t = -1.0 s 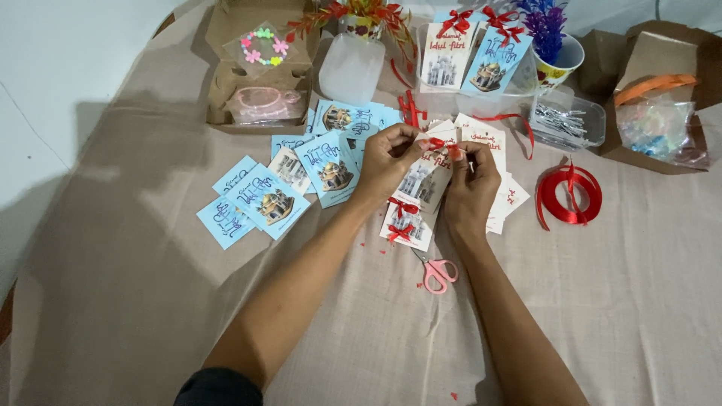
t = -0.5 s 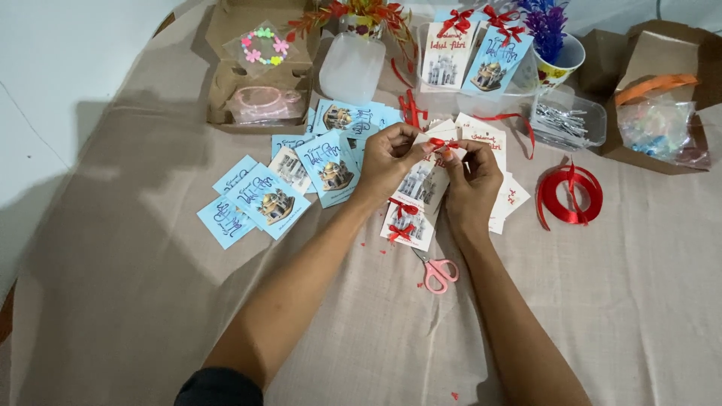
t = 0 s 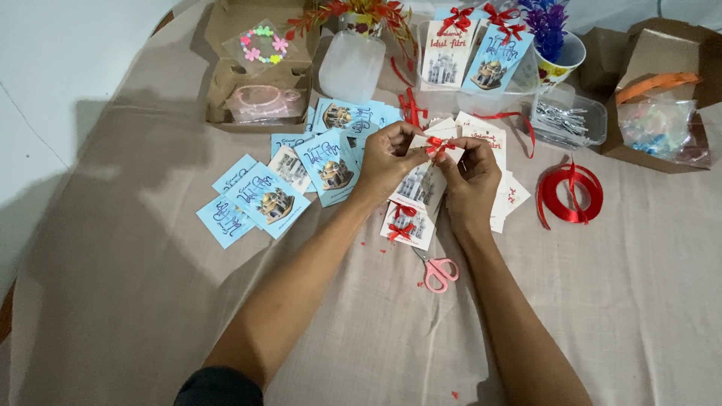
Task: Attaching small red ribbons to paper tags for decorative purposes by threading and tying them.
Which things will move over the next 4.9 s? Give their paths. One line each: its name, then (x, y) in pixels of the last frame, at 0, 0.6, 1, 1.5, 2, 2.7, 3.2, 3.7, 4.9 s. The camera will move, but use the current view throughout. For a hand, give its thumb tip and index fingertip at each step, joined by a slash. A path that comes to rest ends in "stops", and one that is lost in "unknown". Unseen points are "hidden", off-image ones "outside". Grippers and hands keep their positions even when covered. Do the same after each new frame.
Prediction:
left hand: (434, 153)/(426, 135) (434, 146)/(433, 132) (436, 155)/(434, 135) (434, 145)/(433, 133) (434, 151)/(429, 132) (428, 156)/(441, 137) (429, 153)/(439, 138) (435, 151)/(437, 141) (434, 144)/(435, 133)
right hand: (437, 152)/(452, 144) (441, 150)/(473, 150) (438, 151)/(466, 138) (440, 150)/(453, 154) (430, 149)/(435, 148) (438, 149)/(447, 152) (440, 148)/(447, 154) (441, 155)/(442, 157) (449, 150)/(460, 144)

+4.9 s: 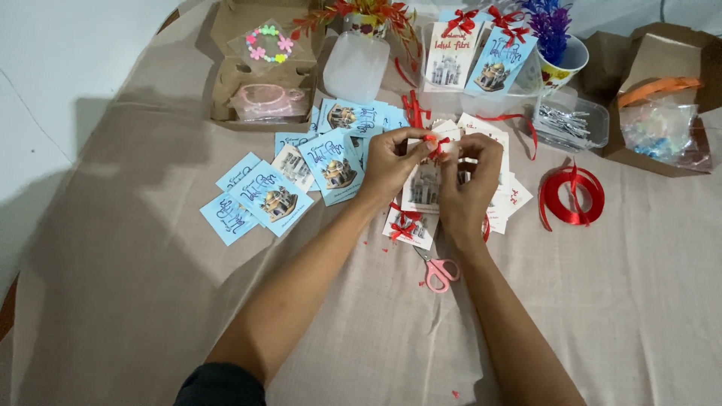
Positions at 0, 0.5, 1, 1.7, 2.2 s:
white greeting tag with red bow: (429, 177) (435, 169) (438, 161) (451, 136) (532, 42)
right hand: (452, 151)/(463, 145) (465, 147)/(486, 137) (459, 146)/(462, 149) (462, 142)/(468, 151) (544, 60)/(534, 70)

